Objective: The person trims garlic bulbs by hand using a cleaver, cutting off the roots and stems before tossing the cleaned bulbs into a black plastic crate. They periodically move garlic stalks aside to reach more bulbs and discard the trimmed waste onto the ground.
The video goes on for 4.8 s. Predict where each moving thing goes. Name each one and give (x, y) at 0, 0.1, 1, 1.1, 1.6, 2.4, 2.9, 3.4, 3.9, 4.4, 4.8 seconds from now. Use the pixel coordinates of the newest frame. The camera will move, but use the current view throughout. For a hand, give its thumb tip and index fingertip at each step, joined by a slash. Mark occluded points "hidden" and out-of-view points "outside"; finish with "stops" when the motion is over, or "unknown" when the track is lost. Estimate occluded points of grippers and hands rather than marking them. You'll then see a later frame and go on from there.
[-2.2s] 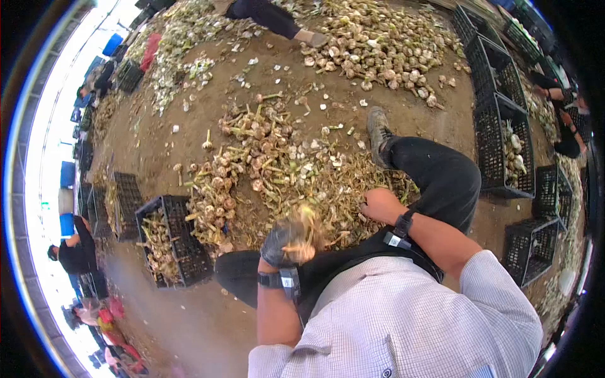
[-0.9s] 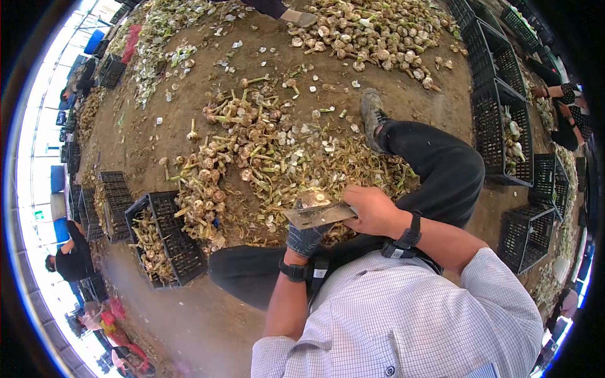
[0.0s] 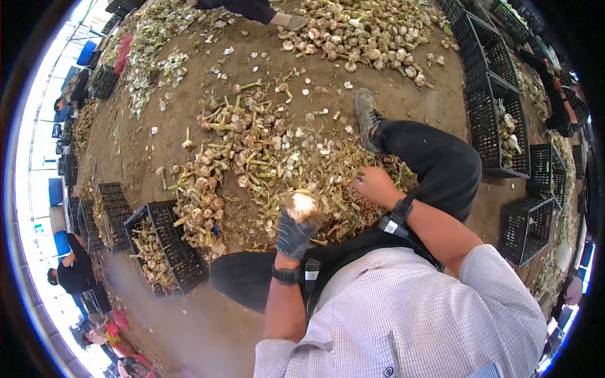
steel cleaver: (357, 176) (348, 166) (336, 188) (335, 189) (332, 197) (324, 216) (324, 219) (338, 198) (320, 222) (336, 200) (336, 176)
garlic bulb: (302, 204) (283, 202) hidden hidden hidden hidden hidden hidden hidden hidden hidden
garlic bulb: hidden hidden hidden hidden (249, 190) (309, 201) (310, 206) (313, 230) (305, 214) (311, 225) (325, 213)
left hand: (319, 216)/(311, 203) (291, 197)/(299, 199) (255, 193)/(247, 203) (255, 194)/(245, 201) (260, 202)/(254, 190) (329, 223)/(323, 207) (330, 224)/(325, 211) (322, 228)/(318, 214) (320, 229)/(315, 214) (319, 232)/(314, 213) (338, 227)/(320, 203)
right hand: (355, 182)/(364, 180) (359, 185)/(370, 189) (341, 193)/(351, 194) (340, 194)/(351, 197) (334, 197)/(342, 195) (348, 224)/(351, 209) (346, 225)/(349, 212) (349, 208)/(355, 205) (341, 226)/(345, 217) (350, 209)/(356, 205) (330, 219)/(326, 202)

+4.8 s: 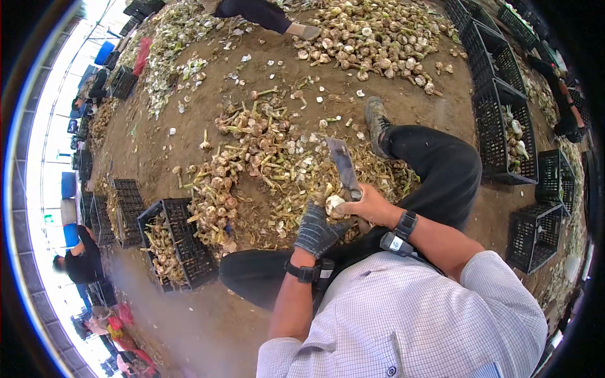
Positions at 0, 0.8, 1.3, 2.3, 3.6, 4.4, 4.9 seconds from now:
steel cleaver: (345, 170) (340, 197) (341, 182) (374, 124) (343, 155) (322, 171) (326, 217)
garlic bulb: (335, 205) (326, 225) (317, 225) hidden hidden hidden hidden
garlic bulb: hidden hidden hidden hidden hidden (292, 170) (319, 199)
left hand: (347, 220)/(331, 197) (321, 213)/(325, 208) (321, 219)/(321, 206) (269, 188)/(254, 191) (282, 187)/(267, 189) (302, 181)/(302, 177) (323, 223)/(325, 204)
right hand: (339, 209)/(336, 195) (351, 206)/(354, 201) (348, 199)/(357, 198) (366, 145)/(369, 143) (345, 169)/(357, 164) (337, 181)/(346, 175) (354, 219)/(354, 201)

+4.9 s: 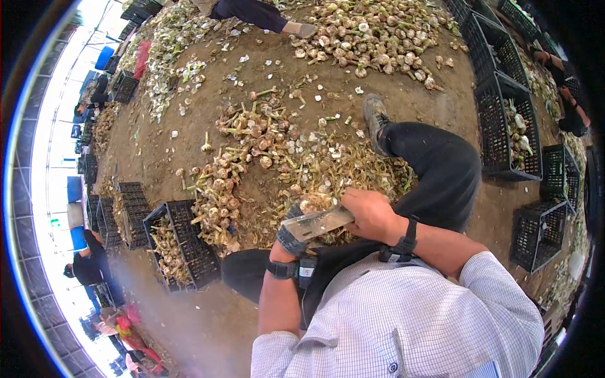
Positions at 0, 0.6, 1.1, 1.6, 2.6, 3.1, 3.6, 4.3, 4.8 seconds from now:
steel cleaver: (320, 223) (323, 226) (347, 192) (367, 153) (323, 205) (335, 181) (412, 59) (364, 156) (331, 192)
garlic bulb: (314, 205) (312, 215) (314, 212) (349, 177) (307, 240) (333, 216) hidden hidden hidden
left hand: (318, 228)/(319, 210) (320, 233)/(324, 218) (329, 225)/(323, 213) (310, 218)/(303, 209) (310, 227)/(314, 216) (338, 228)/(337, 212) (300, 195)/(290, 195) (302, 204)/(300, 202) (308, 205)/(310, 198)
right hand: (348, 225)/(347, 208) (346, 222)/(346, 210) (344, 205)/(352, 199) (347, 188)/(353, 169) (349, 213)/(357, 206) (337, 209)/(342, 201) (391, 82)/(393, 81) (354, 163)/(363, 159) (331, 208)/(331, 193)

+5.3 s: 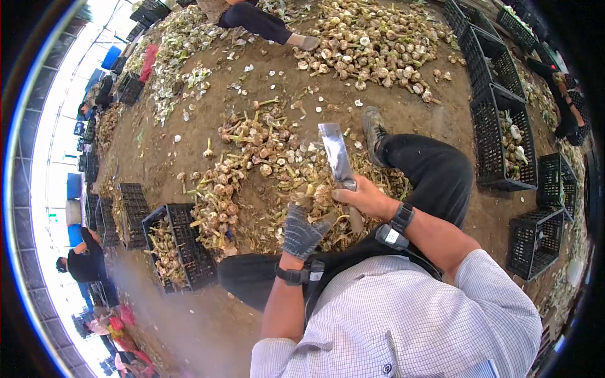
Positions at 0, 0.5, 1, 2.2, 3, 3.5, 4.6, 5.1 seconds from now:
steel cleaver: (338, 161) (345, 195) (323, 209) (336, 200) (340, 195) (311, 203) (326, 187) (395, 103)
garlic bulb: (319, 198) (316, 195) (311, 199) (306, 211) (332, 205) (321, 224) (332, 221) (383, 128)
left hand: (329, 216)/(316, 194) (325, 214)/(323, 203) (329, 216)/(322, 205) (319, 223)/(314, 210) (326, 219)/(320, 206) (328, 218)/(325, 206) (340, 229)/(335, 217) (287, 195)/(280, 196)
right hand: (335, 194)/(333, 190) (341, 204)/(346, 200) (344, 215)/(350, 204) (337, 208)/(343, 203) (330, 213)/(340, 196) (325, 220)/(332, 207) (328, 214)/(332, 210) (380, 125)/(381, 127)

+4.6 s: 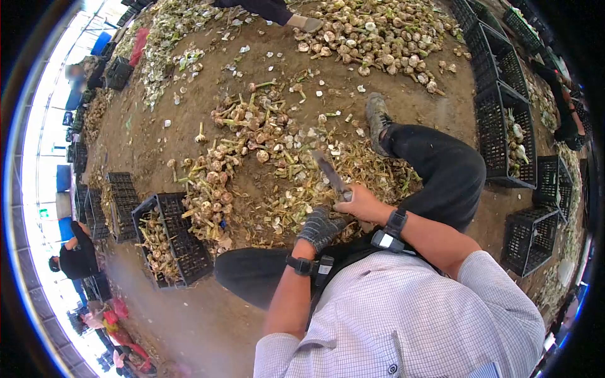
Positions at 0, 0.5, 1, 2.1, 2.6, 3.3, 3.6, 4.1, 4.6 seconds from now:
steel cleaver: (333, 178) (413, 93) (373, 103) (361, 126) (354, 124) (360, 111) (350, 121) (339, 137) (386, 111)
garlic bulb: (338, 214) (398, 118) hidden hidden hidden hidden hidden hidden hidden
garlic bulb with long stem: hidden hidden hidden hidden hidden hidden hidden (324, 172) (354, 138)
left hand: (346, 221)/(340, 209) (285, 182)/(277, 183) (292, 178)/(283, 176) (156, 236)/(159, 220) (256, 183)/(260, 185) (304, 166)/(295, 173) (316, 198)/(310, 192) (332, 207)/(326, 196) (279, 205)/(262, 202)
right hand: (336, 207)/(339, 202) (395, 115)/(396, 116) (357, 129)/(360, 129) (358, 155)/(362, 153) (349, 154)/(356, 154) (348, 137)/(352, 138) (345, 148)/(351, 148) (333, 177)/(335, 166) (370, 144)/(362, 132)

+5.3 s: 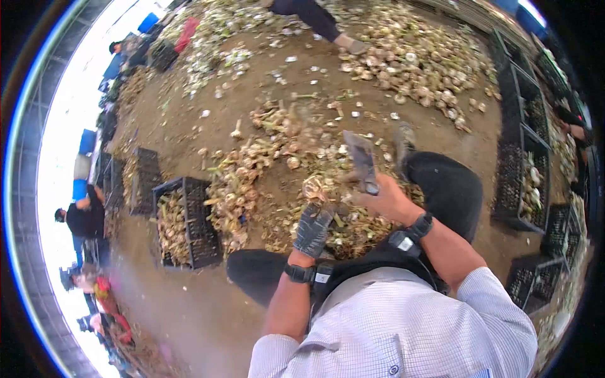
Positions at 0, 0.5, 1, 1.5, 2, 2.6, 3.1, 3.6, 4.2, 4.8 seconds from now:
steel cleaver: (363, 165) (359, 169) (367, 161) (379, 148) (391, 141) (383, 145) (382, 147) (374, 149) (354, 215) (365, 209)
garlic bulb with green stem: (293, 163) (293, 163) (293, 163) (293, 163) (293, 163) (293, 163) (300, 186) (294, 202) (338, 239) (348, 228)
left hand: (331, 209)/(333, 202) (165, 219)/(178, 206) (290, 194)/(292, 182) (295, 203)/(294, 197) (303, 160)/(295, 152) (318, 214)/(312, 209) (298, 188)/(294, 185) (295, 190)/(298, 193) (344, 221)/(355, 217) (348, 229)/(349, 220)
right hand: (356, 199)/(353, 184) (356, 199)/(356, 190) (363, 189)/(365, 182) (373, 175)/(377, 174) (379, 162)/(381, 160) (375, 170)/(377, 168) (374, 170)/(377, 169) (373, 171)/(373, 174) (372, 222)/(377, 215) (370, 230)/(377, 222)

